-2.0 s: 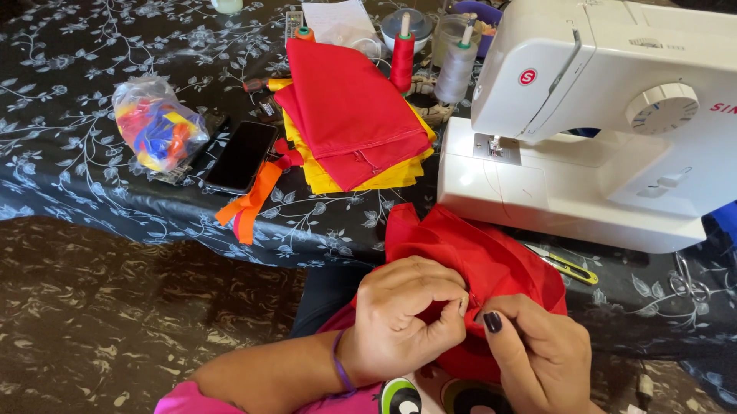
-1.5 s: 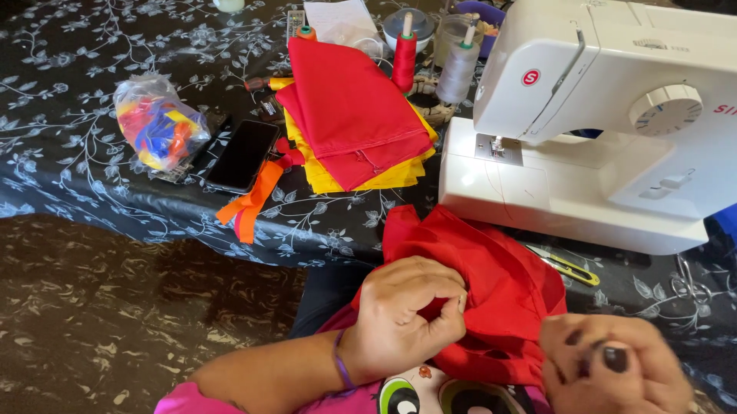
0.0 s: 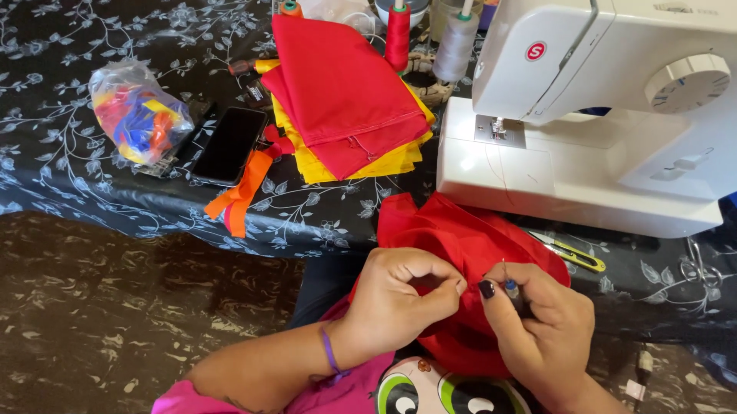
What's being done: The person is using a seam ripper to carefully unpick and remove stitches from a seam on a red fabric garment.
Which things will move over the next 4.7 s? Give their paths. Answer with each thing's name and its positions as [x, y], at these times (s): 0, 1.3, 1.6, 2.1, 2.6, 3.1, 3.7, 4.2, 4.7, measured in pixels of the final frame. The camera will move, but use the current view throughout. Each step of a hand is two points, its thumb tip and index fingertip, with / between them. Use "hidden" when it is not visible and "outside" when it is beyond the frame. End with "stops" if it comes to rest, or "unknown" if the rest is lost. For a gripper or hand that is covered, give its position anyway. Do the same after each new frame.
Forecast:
blue-handled seam ripper: [511, 287] [494, 306] [496, 306] [510, 345] [497, 305] [500, 304] [498, 306] [499, 309] [507, 289]
right hand: [493, 284]/[486, 286] [491, 306]/[481, 299] [491, 307]/[479, 304] [501, 341]/[484, 343] [491, 305]/[477, 301] [493, 302]/[482, 294] [492, 307]/[480, 301] [494, 308]/[481, 310] [494, 290]/[491, 276]

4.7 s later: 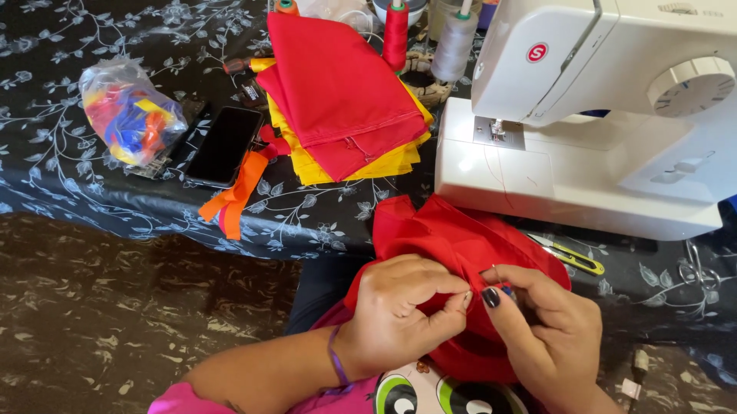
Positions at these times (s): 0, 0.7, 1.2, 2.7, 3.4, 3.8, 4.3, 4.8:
blue-handled seam ripper: [507, 292] [505, 296] [504, 293] [497, 305] stops
left hand: [469, 290]/[469, 295] [464, 283]/[467, 294] [455, 283]/[459, 295] [469, 281]/[471, 286] stops
right hand: [493, 292]/[490, 278] [498, 295]/[486, 286] [495, 291]/[483, 285] [499, 306]/[484, 303] [500, 307]/[483, 310] [499, 307]/[482, 311] stops

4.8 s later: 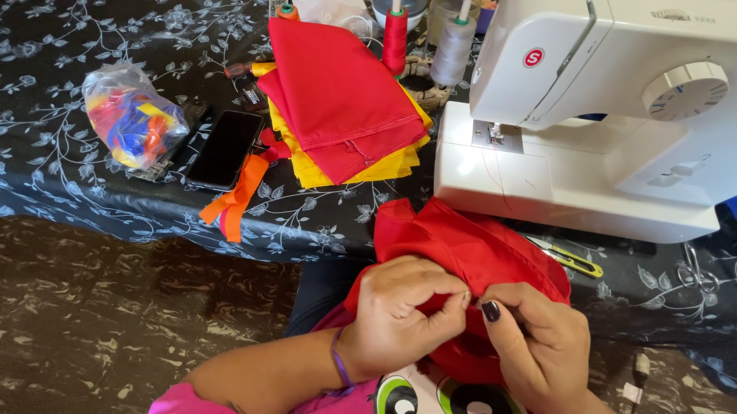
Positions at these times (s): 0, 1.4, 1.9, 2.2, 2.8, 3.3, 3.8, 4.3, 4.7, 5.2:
blue-handled seam ripper: [499, 309] [496, 310] [493, 310] [493, 310] [549, 325] [494, 306] [494, 308] [493, 308] [519, 314] [495, 283]
right hand: [493, 306]/[483, 312] [497, 308]/[486, 317] [493, 307]/[485, 316] [493, 307]/[486, 316] [544, 322]/[525, 322] [496, 307]/[485, 310] [498, 308]/[489, 313] [497, 308]/[488, 314] [521, 314]/[514, 319] [486, 286]/[480, 280]

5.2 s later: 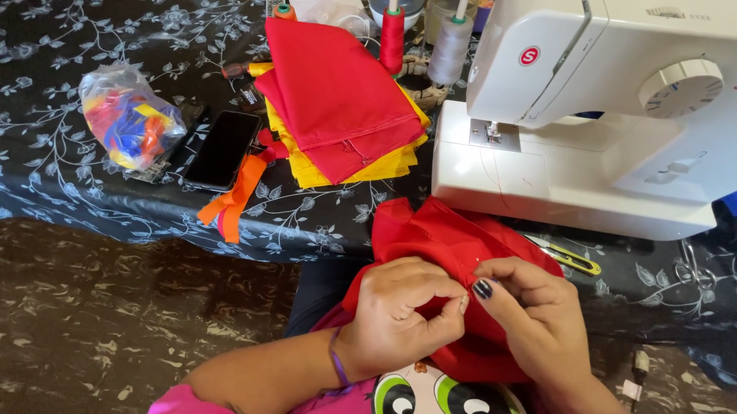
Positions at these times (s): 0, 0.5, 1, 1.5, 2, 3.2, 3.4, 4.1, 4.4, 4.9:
blue-handled seam ripper: [492, 283] [508, 277] [498, 308] [484, 306] [509, 307] [490, 311] [491, 311] [491, 310] [496, 310] [508, 280]
right hand: [483, 286]/[476, 280] [492, 277]/[487, 277] [494, 308]/[484, 330] [484, 307]/[492, 343] [516, 304]/[500, 335] [485, 309]/[475, 331] [483, 309]/[480, 335] [481, 307]/[482, 337] [498, 308]/[487, 334] [494, 284]/[485, 282]

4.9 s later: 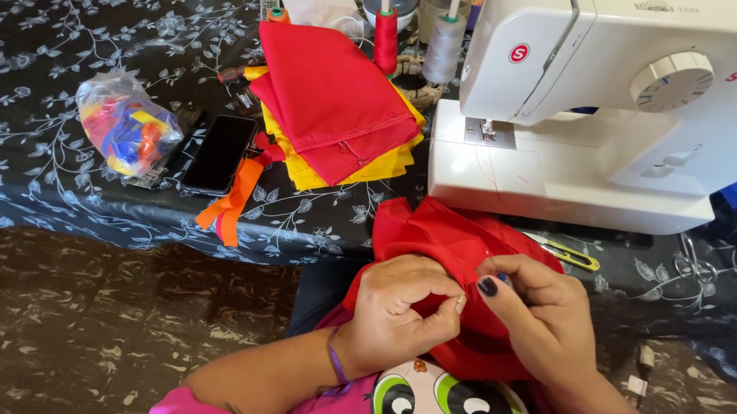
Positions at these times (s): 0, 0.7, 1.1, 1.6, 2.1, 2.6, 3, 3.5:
blue-handled seam ripper: [502, 278] [501, 284] [495, 278] [491, 280] [495, 278] [501, 268] [478, 305] [478, 302]
left hand: [459, 292]/[461, 301] [451, 285]/[479, 271] [441, 273]/[433, 287] [450, 277]/[439, 276] [442, 273]/[440, 281] [448, 270]/[448, 275] stops
right hand: [489, 282]/[480, 280] [484, 286]/[474, 290] [477, 281]/[472, 291] [474, 277]/[471, 277] [477, 273]/[473, 277] [483, 266]/[476, 269] [478, 305]/[469, 298] [474, 302]/[468, 296]

